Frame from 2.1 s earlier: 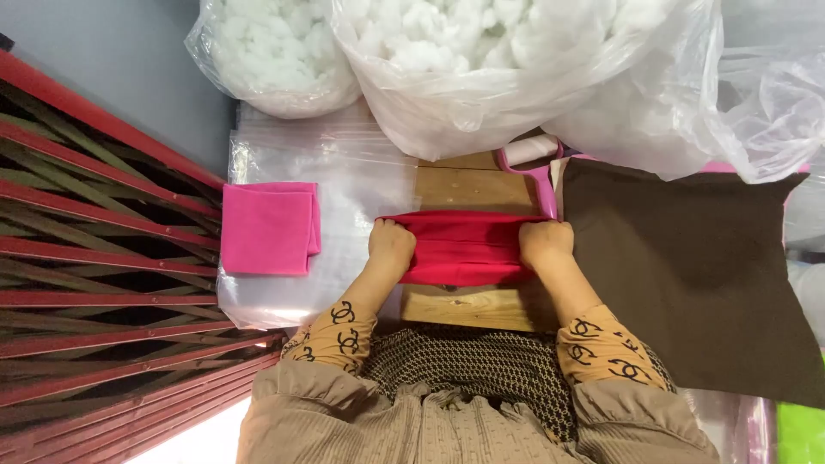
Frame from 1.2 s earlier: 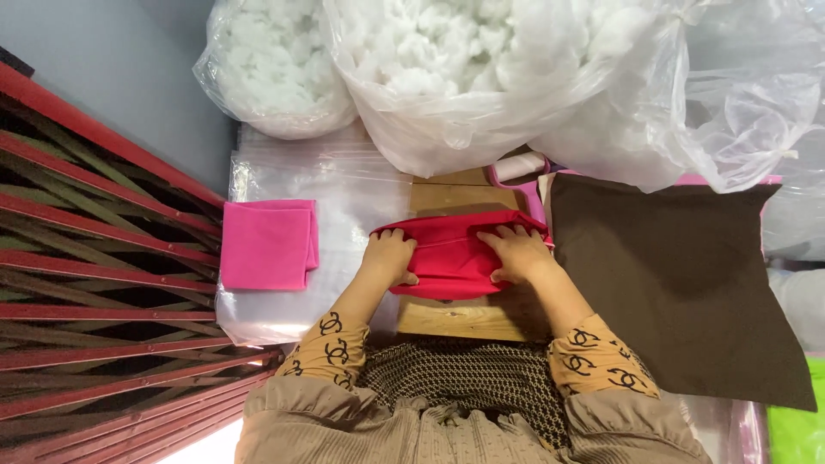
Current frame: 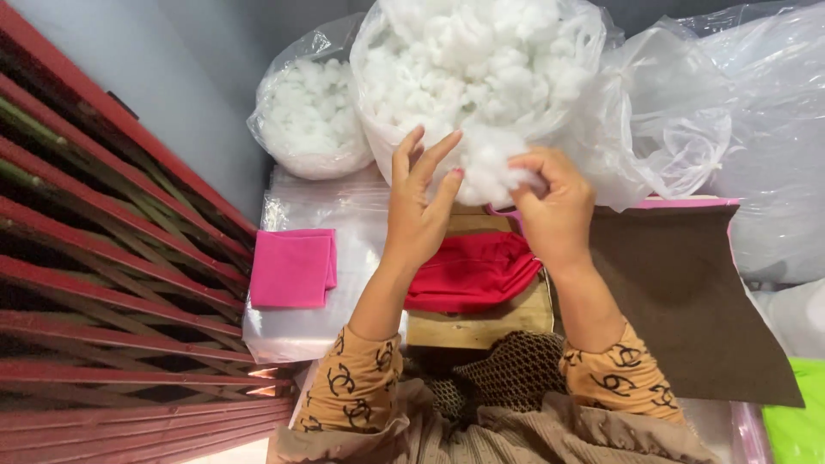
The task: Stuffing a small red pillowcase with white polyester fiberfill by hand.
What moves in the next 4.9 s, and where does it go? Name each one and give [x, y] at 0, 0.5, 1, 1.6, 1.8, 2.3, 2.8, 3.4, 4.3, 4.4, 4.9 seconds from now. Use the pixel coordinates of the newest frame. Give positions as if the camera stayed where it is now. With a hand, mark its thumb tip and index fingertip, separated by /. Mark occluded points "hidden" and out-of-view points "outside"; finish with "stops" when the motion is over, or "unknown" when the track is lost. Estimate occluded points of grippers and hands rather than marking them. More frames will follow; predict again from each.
clump of white fiberfill: [490, 162] [439, 251] [462, 255] [441, 254] [457, 263] [467, 264] [464, 257] [442, 252] [450, 254] [449, 256] [440, 261]
left hand: [457, 171]/[459, 134] [447, 243]/[441, 231] [466, 246]/[462, 237] [446, 250]/[443, 241] [453, 255]/[455, 237] [442, 265]/[446, 243] [446, 247]/[438, 236] [428, 245]/[432, 241] [421, 248]/[428, 234] [416, 246]/[424, 235] [424, 246]/[425, 242]
right hand: [513, 183]/[509, 166] [456, 278]/[448, 260] [540, 246]/[544, 228] [512, 265]/[524, 244] [480, 253]/[488, 232] [490, 267]/[491, 253] [480, 265]/[487, 248] [496, 241]/[499, 225] [478, 247]/[480, 241] [475, 246]/[477, 241] [455, 262]/[457, 239]

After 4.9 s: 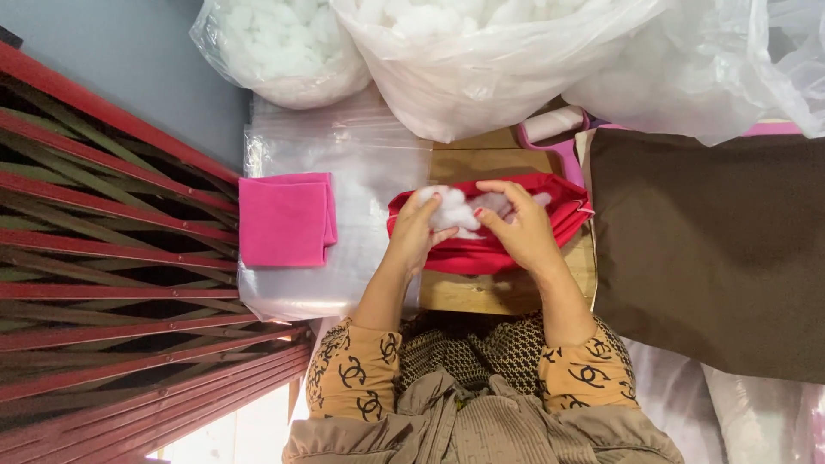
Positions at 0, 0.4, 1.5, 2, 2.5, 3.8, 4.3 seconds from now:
clump of white fiberfill: [458, 211] [450, 212] [482, 207] [493, 209] [479, 217] [492, 211] [485, 213]
left hand: [438, 193]/[441, 187] [441, 202]/[441, 188] [477, 254]/[483, 218] [468, 234]/[457, 222] [446, 242]/[445, 234] [468, 241]/[472, 207] [476, 243]/[478, 233]
right hand: [476, 214]/[479, 184] [493, 203]/[489, 192] [530, 212]/[521, 187] [558, 193]/[557, 178] [499, 210]/[496, 200] [538, 193]/[538, 182] [515, 208]/[511, 196]

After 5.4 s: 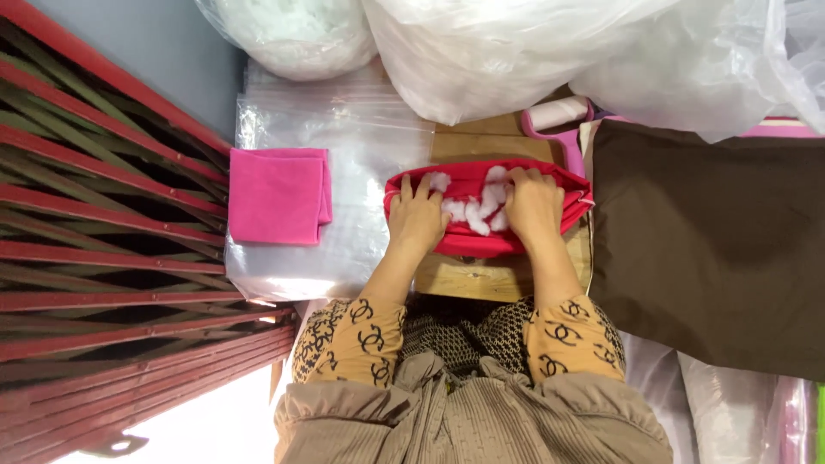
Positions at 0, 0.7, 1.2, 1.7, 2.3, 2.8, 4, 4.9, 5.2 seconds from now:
clump of white fiberfill: [480, 206] [483, 200] [480, 199] [479, 202] [513, 133] stops
left hand: [448, 216]/[438, 194] [462, 210]/[456, 193] [447, 208]/[439, 172] [457, 239]/[451, 176] outside outside [432, 170]/[444, 170] [454, 191]/[451, 165] [445, 183]/[441, 162]
right hand: [508, 189]/[508, 179] [519, 182]/[495, 167] [526, 181]/[507, 152] [491, 232]/[489, 174] outside outside [467, 202]/[470, 179] [476, 174]/[488, 147] [506, 170]/[511, 151]

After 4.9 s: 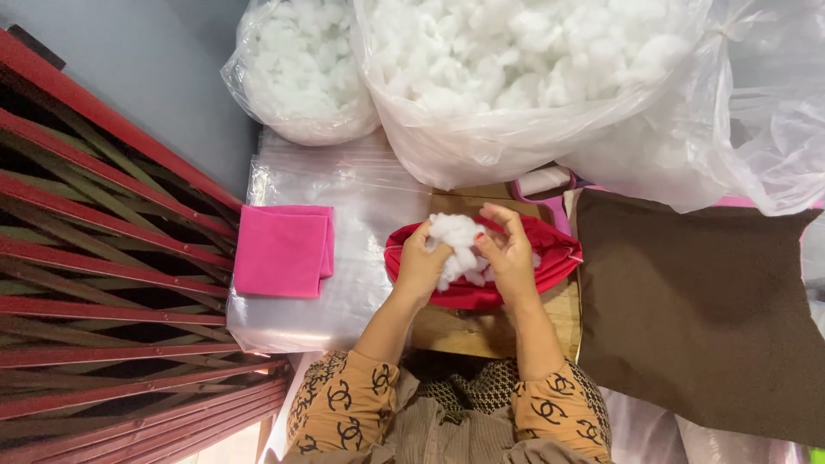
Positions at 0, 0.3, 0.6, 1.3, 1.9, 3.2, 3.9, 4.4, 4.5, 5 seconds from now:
clump of white fiberfill: [455, 241] [459, 240] [466, 250] [438, 248] [452, 258] [445, 245] [446, 245] [446, 248] [440, 250] [455, 244]
left hand: [455, 247]/[452, 223] [447, 240]/[443, 220] [452, 262]/[448, 234] [437, 253]/[438, 224] [453, 261]/[452, 233] [446, 257]/[440, 228] [441, 257]/[441, 226] [418, 247]/[423, 215] [415, 242]/[419, 212] [427, 257]/[429, 213]
right hand: [476, 233]/[487, 208] [503, 230]/[508, 213] [508, 236]/[500, 213] [526, 243]/[536, 219] [479, 260]/[471, 250] [470, 252]/[470, 232] [474, 238]/[474, 216] [498, 237]/[496, 222] [484, 249]/[480, 232] [485, 240]/[486, 226]

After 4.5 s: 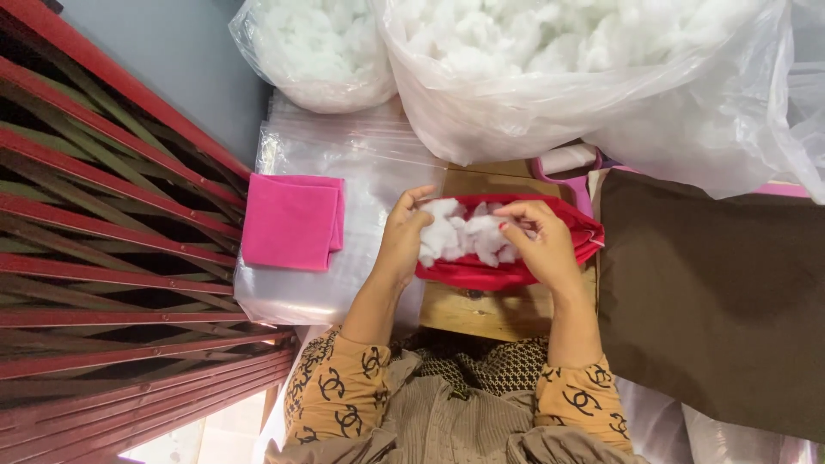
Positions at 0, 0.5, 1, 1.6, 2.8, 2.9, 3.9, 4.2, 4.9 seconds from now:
clump of white fiberfill: [455, 229] [471, 224] [464, 235] [464, 236] [459, 237] [454, 241] [438, 238] [457, 248] [495, 239]
left hand: [429, 219]/[435, 188] [441, 235]/[445, 190] [468, 228]/[454, 200] [448, 219]/[446, 209] [436, 219]/[434, 209] [440, 220]/[439, 210] [427, 223]/[428, 192] [452, 233]/[454, 203] [477, 260]/[482, 228]
right hand: [501, 230]/[498, 212] [502, 220]/[504, 206] [478, 234]/[478, 224] [498, 228]/[498, 219] [564, 213]/[569, 202] [550, 216]/[553, 203] [440, 255]/[445, 219] [468, 237]/[466, 230] [524, 238]/[525, 221]

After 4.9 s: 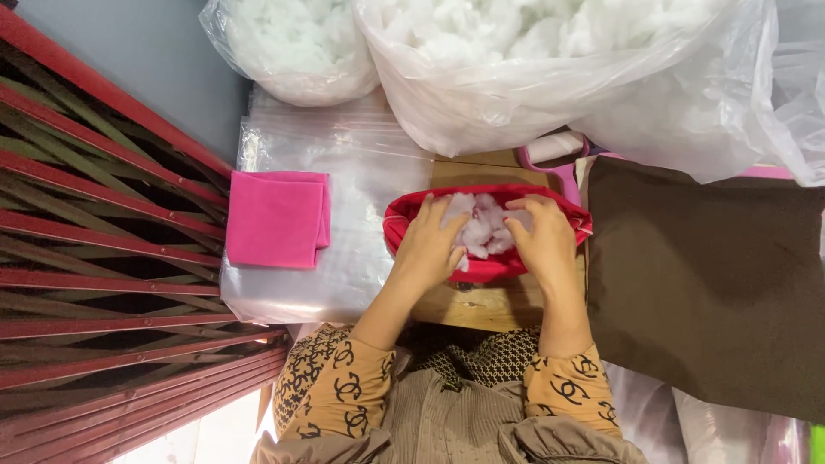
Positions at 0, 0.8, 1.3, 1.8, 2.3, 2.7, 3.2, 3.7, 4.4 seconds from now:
clump of white fiberfill: [480, 226] [464, 223] [479, 223] [486, 223] [501, 219] [501, 219] [501, 219] [501, 219] hidden
clump of white fiberfill: hidden hidden hidden hidden hidden hidden outside outside [483, 203]
left hand: [463, 248]/[467, 215] [459, 249]/[457, 213] [474, 251]/[468, 221] [475, 257]/[478, 209] [507, 116]/[509, 59] outside outside outside [488, 200]/[482, 186]
right hand: [508, 223]/[509, 206] [471, 233]/[487, 184] [495, 220]/[518, 184] [493, 251]/[503, 189] [546, 126]/[572, 73] outside outside outside [489, 221]/[490, 194]

